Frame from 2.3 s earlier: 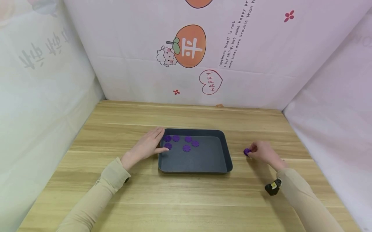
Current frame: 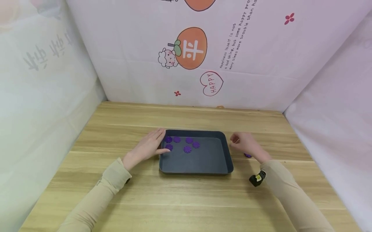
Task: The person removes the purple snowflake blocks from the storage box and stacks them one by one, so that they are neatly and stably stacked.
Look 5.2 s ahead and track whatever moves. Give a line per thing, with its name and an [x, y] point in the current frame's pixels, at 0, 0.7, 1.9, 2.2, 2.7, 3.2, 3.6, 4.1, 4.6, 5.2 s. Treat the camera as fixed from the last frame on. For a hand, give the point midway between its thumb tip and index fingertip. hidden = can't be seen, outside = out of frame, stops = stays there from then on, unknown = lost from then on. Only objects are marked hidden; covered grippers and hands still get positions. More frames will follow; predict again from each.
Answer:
right hand: [235, 143] [225, 140] [211, 141] [208, 141] [204, 142] [201, 144] stops

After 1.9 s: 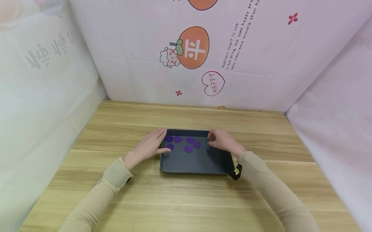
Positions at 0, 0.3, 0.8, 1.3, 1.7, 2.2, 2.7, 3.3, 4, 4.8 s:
right hand: [213, 141] [209, 142] [205, 142] [202, 144] [201, 145] [201, 145] [201, 144] [202, 145] [201, 150] [201, 149]

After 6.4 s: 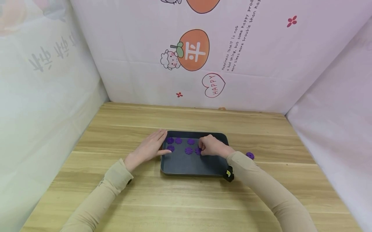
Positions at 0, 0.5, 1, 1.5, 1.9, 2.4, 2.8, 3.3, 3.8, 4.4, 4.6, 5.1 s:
purple snowflake block: [198, 151] [205, 150] [214, 147] [222, 145] [229, 146] [236, 147] [243, 149] [249, 152] stops
right hand: [205, 151] [211, 149] [220, 146] [229, 145] [235, 146] [242, 148] [250, 151] [255, 154] [256, 156] stops

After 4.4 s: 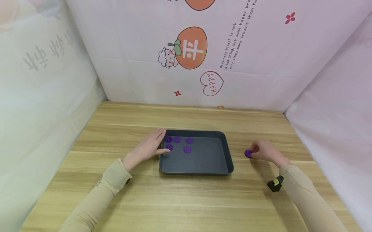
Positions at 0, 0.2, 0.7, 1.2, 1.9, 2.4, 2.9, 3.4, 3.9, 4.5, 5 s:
right hand: [255, 155] [255, 155] [256, 155] [253, 151] [236, 144] [222, 143] [208, 143] [200, 145] [195, 148] stops

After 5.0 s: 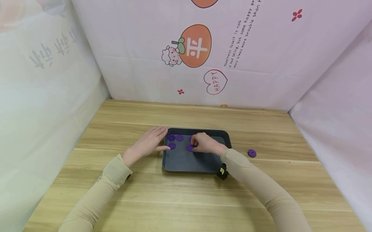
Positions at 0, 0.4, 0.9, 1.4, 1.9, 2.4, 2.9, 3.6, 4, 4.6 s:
purple snowflake block: [190, 148] [191, 148] [191, 148] [190, 148] [191, 148] [194, 156] stops
right hand: [196, 148] [196, 148] [196, 148] [196, 148] [197, 148] [200, 148] [198, 155] stops

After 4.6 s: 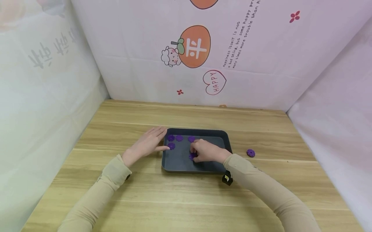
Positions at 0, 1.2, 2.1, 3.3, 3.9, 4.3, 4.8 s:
purple snowflake block: [192, 157] [200, 153] [216, 148] [239, 146] [247, 149] [249, 151] [250, 152]
right hand: [196, 157] [205, 154] [221, 149] [244, 147] [251, 151] [254, 153] [255, 153]

